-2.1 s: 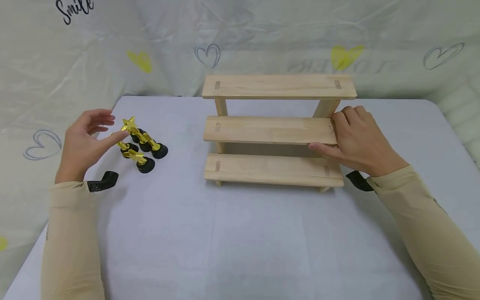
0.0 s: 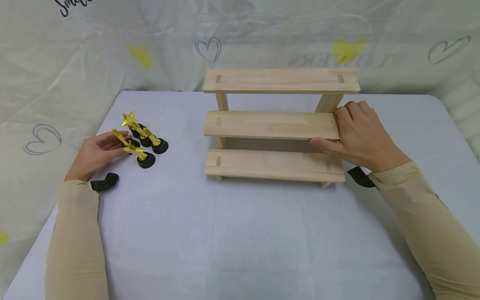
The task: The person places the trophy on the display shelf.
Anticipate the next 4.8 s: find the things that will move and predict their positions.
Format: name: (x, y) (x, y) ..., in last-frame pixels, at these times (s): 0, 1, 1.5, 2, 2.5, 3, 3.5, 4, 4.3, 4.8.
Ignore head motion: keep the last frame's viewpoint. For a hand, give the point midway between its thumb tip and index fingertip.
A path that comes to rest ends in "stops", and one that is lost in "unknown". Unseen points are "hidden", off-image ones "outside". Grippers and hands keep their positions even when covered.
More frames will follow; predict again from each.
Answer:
gold star trophy with black base: (123, 140) (124, 139) (124, 139) (123, 139) (121, 139) (123, 137) (121, 134) (118, 133) (113, 132) (102, 124)
left hand: (133, 143) (133, 144) (133, 144) (133, 143) (130, 142) (130, 142) (131, 141) (127, 139) (123, 137) (114, 131)

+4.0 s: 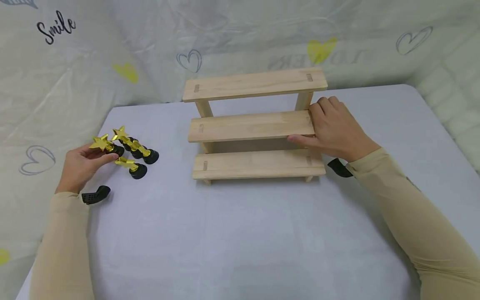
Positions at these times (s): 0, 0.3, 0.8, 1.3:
gold star trophy with black base: (108, 147) (103, 145) (91, 139) hidden
left hand: (118, 152) (114, 150) (104, 145) unknown

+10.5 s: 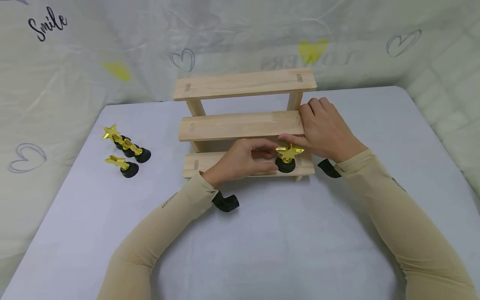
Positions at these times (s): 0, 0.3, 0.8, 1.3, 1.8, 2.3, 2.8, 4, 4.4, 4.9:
left hand: (285, 161) (278, 161) (242, 156) (204, 148) (170, 138) (135, 126) (116, 120) (100, 128) (107, 135) (118, 140)

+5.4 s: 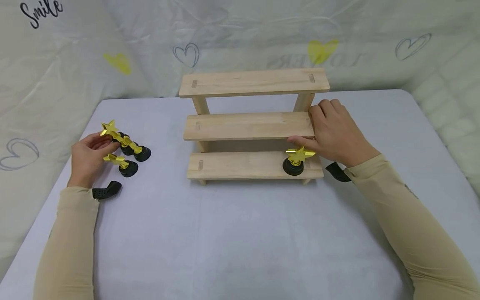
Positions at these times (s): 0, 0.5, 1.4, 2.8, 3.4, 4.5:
gold star trophy with black base: (115, 134) (116, 134) (116, 134) (109, 137) (108, 139) (99, 140)
left hand: (119, 138) (121, 138) (121, 138) (120, 141) (119, 141) (111, 145)

